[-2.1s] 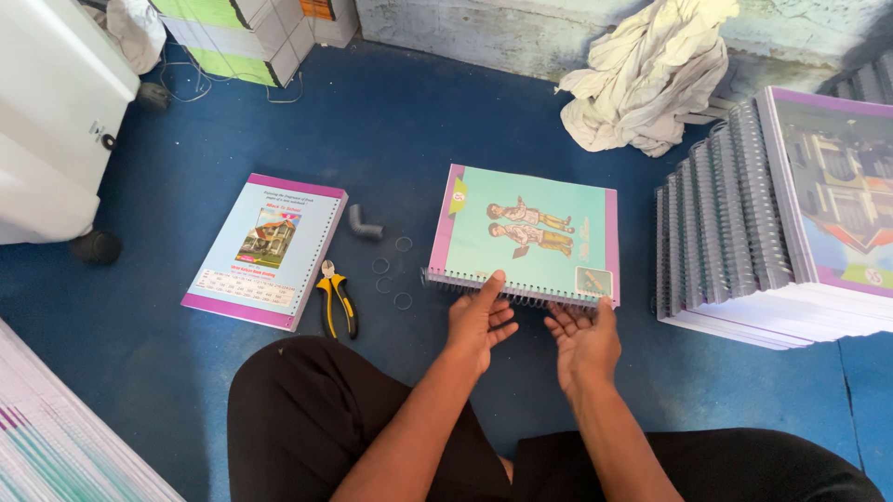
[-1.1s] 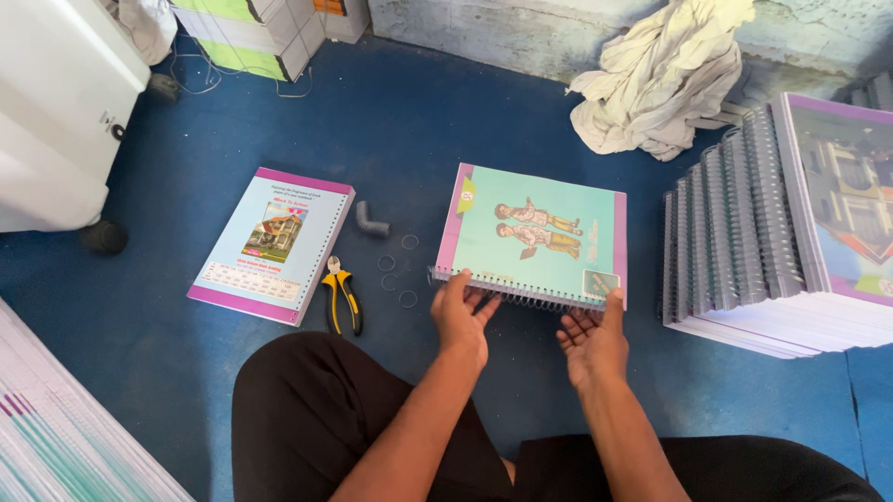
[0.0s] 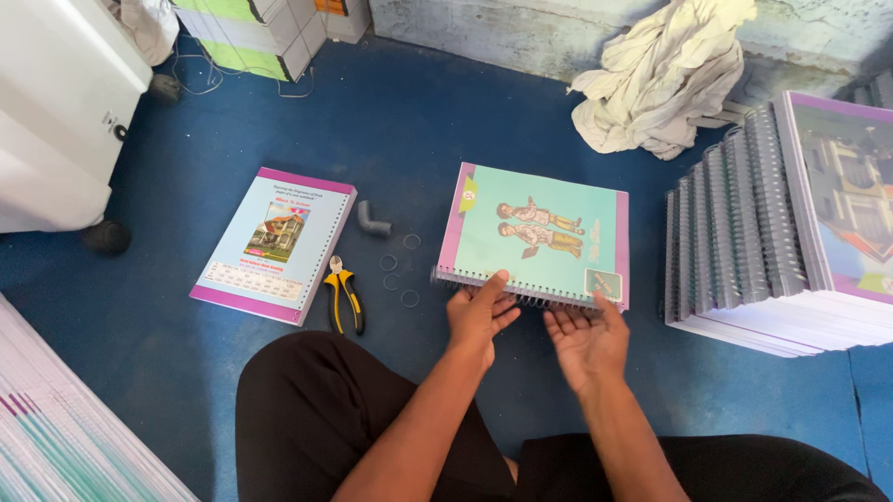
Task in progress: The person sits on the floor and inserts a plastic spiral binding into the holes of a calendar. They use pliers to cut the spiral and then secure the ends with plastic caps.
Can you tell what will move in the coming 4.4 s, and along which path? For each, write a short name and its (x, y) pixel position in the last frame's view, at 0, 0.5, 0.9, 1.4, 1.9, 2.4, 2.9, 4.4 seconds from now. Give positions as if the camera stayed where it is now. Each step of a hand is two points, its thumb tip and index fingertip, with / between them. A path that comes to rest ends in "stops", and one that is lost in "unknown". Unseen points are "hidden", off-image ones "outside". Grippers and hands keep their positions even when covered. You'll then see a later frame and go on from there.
left hand: (504, 275)/(497, 284) (465, 268)/(468, 268) (467, 260)/(463, 281) (516, 288)/(509, 278) (497, 273)/(503, 281) (492, 272)/(485, 279) (518, 290)/(509, 279) (463, 269)/(473, 266)
right hand: (600, 294)/(577, 293) (581, 285)/(565, 303) (560, 300)/(562, 291) (572, 287)/(564, 307) (571, 292)/(569, 293) (572, 297)/(569, 290) (575, 284)/(567, 302) (577, 287)/(567, 302)

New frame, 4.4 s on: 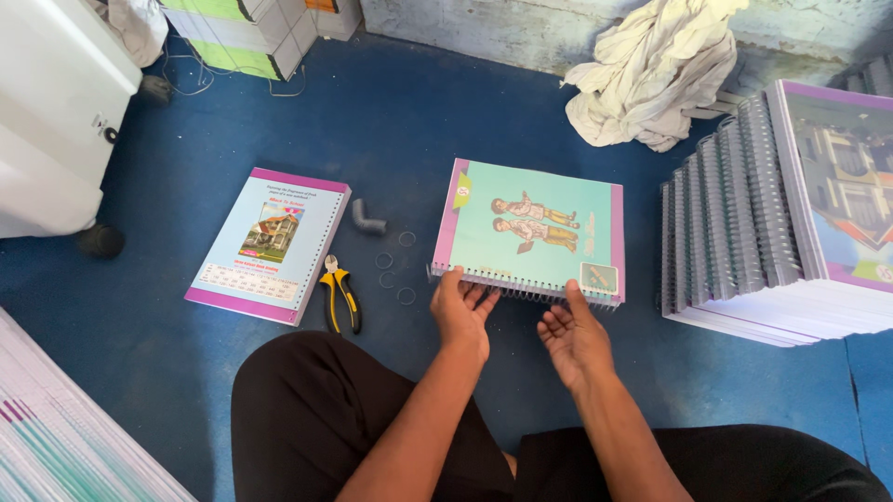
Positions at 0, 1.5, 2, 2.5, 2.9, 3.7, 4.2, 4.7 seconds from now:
left hand: (456, 267)/(466, 264) (491, 277)/(482, 271) (488, 270)/(486, 273) (501, 270)/(492, 286) (491, 280)/(488, 272) (476, 273)/(477, 268) (462, 268)/(469, 267) (472, 261)/(470, 281)
right hand: (570, 283)/(560, 298) (626, 285)/(587, 299) (621, 287)/(588, 297) (579, 293)/(581, 287) (590, 277)/(569, 296) (579, 286)/(564, 295) (572, 284)/(567, 295) (584, 286)/(573, 285)

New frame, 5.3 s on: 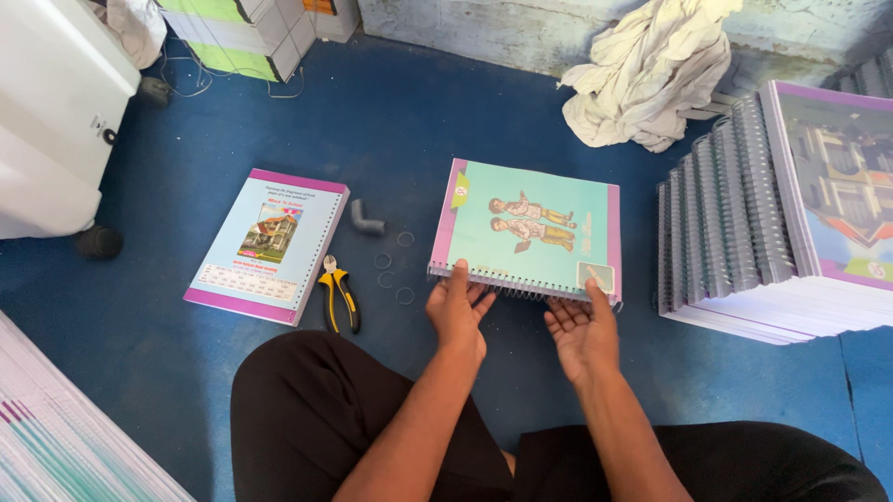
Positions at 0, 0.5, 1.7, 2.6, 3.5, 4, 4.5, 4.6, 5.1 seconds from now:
teal spiral-bound notebook with purple edges: (529, 230) (529, 230) (558, 286) (534, 293) (538, 291) (535, 284) (518, 278) stops
left hand: (462, 264)/(469, 271) (445, 257)/(451, 263) (459, 251)/(438, 219) (465, 279)/(453, 249) (475, 281)/(456, 255) (419, 272)/(404, 233) (619, 308)/(640, 269) (631, 310)/(642, 274) (639, 299)/(639, 273)
right hand: (593, 281)/(574, 291) (595, 286)/(585, 292) (680, 299)/(688, 269) (596, 308)/(609, 288) (594, 304)/(611, 277) (594, 305)/(608, 285) (603, 304)/(608, 282) (605, 306)/(611, 284) (660, 289)/(654, 280)

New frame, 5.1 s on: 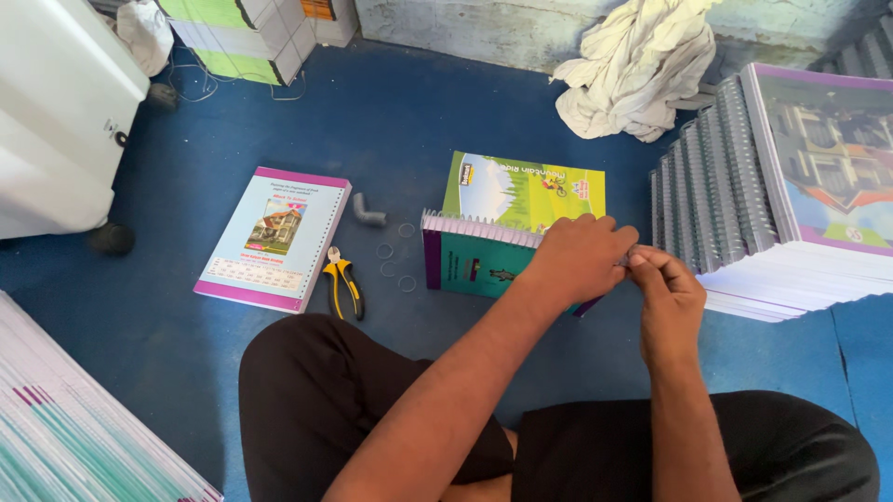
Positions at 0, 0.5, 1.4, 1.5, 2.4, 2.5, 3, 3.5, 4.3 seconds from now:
left hand: (621, 271)/(620, 246) (622, 268)/(627, 246) (630, 253)/(624, 250) (629, 254)/(626, 245) (625, 263)/(622, 247) (625, 260)/(623, 238) (622, 263)/(626, 243) (619, 267)/(619, 248) (447, 246)/(444, 219)
right hand: (640, 260)/(634, 252) (639, 260)/(627, 256) (636, 254)/(630, 252) (637, 254)/(632, 251) (645, 255)/(638, 252) (644, 254)/(636, 253) (646, 249)/(638, 255) (637, 250)/(629, 249) (589, 274)/(599, 254)

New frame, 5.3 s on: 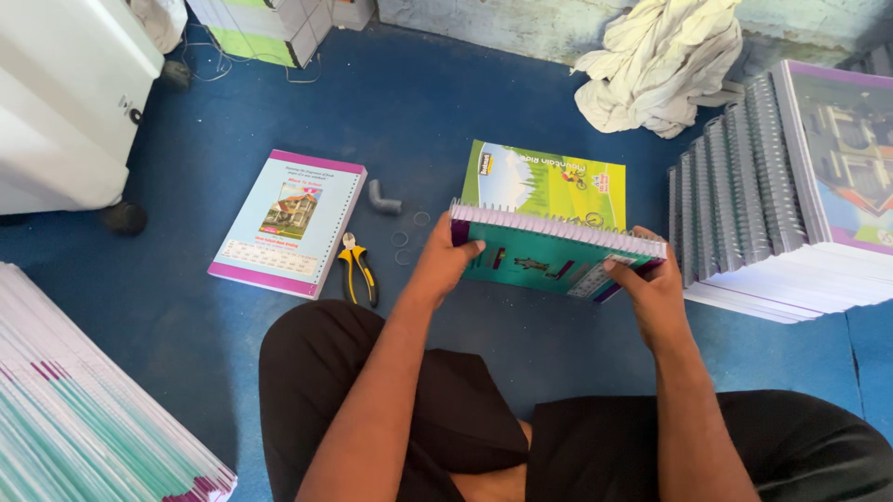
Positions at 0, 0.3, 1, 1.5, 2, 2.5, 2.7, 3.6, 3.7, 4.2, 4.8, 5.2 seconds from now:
yellow and black cutting pliers: (356, 262) (356, 262) (356, 262) (346, 244) (381, 239) (375, 187) (388, 177) (471, 213) (484, 226) (481, 256) (475, 254) (476, 249)
left hand: (483, 244)/(475, 212) (483, 241)/(474, 212) (413, 232)/(411, 220) (390, 261)/(345, 236) (408, 260)/(364, 242) (398, 194)/(377, 174) (408, 180)/(392, 157) (453, 190)/(465, 185) (433, 191)/(439, 172) (449, 220)/(455, 184) (443, 214)/(451, 184) (435, 211)/(447, 186)
right hand: (608, 265)/(634, 231) (606, 265)/(629, 236) (641, 269)/(671, 228) (648, 259)/(686, 225) (643, 254)/(684, 228) (699, 255)/(710, 238) (678, 261)/(692, 253) (468, 233)/(456, 239) (483, 246)/(468, 248) (473, 278)/(472, 283) (465, 272)/(476, 287) (467, 267)/(469, 274)

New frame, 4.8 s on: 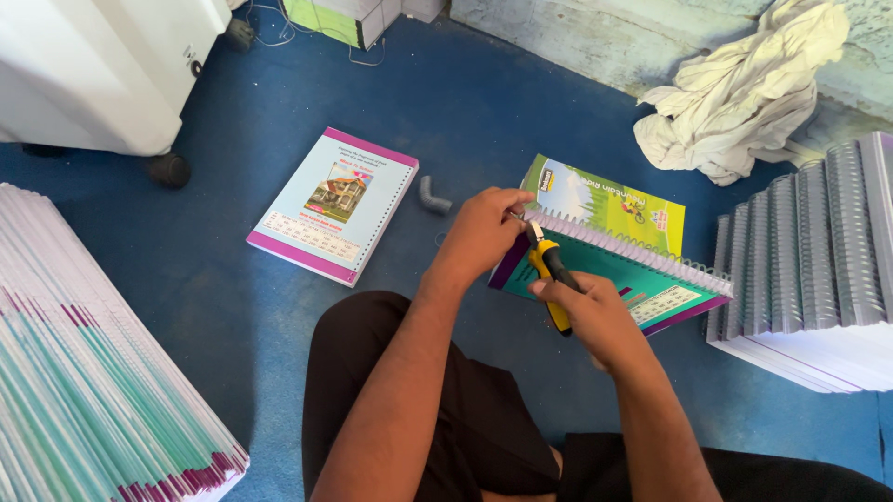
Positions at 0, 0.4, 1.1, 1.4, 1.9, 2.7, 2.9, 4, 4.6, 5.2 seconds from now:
yellow and black cutting pliers: (550, 271) (550, 265) (547, 261) (539, 263) (483, 287) (437, 272) stops
left hand: (521, 224)/(533, 195) (512, 219)/(527, 196) (517, 208)/(525, 203) (504, 199)/(512, 197) (447, 178)/(435, 165) (489, 225)/(481, 175) (516, 238)/(509, 187) (554, 240)/(545, 213) (556, 251)/(549, 223) (635, 266)/(655, 249)
right hand: (537, 287)/(544, 303) (540, 282)/(537, 290) (524, 273)/(554, 306) (522, 274)/(544, 303) (484, 307)/(479, 314) (480, 318)/(480, 295) (550, 334)/(547, 312) (676, 288)/(701, 276) (670, 297)/(690, 281) (670, 297)/(690, 281)

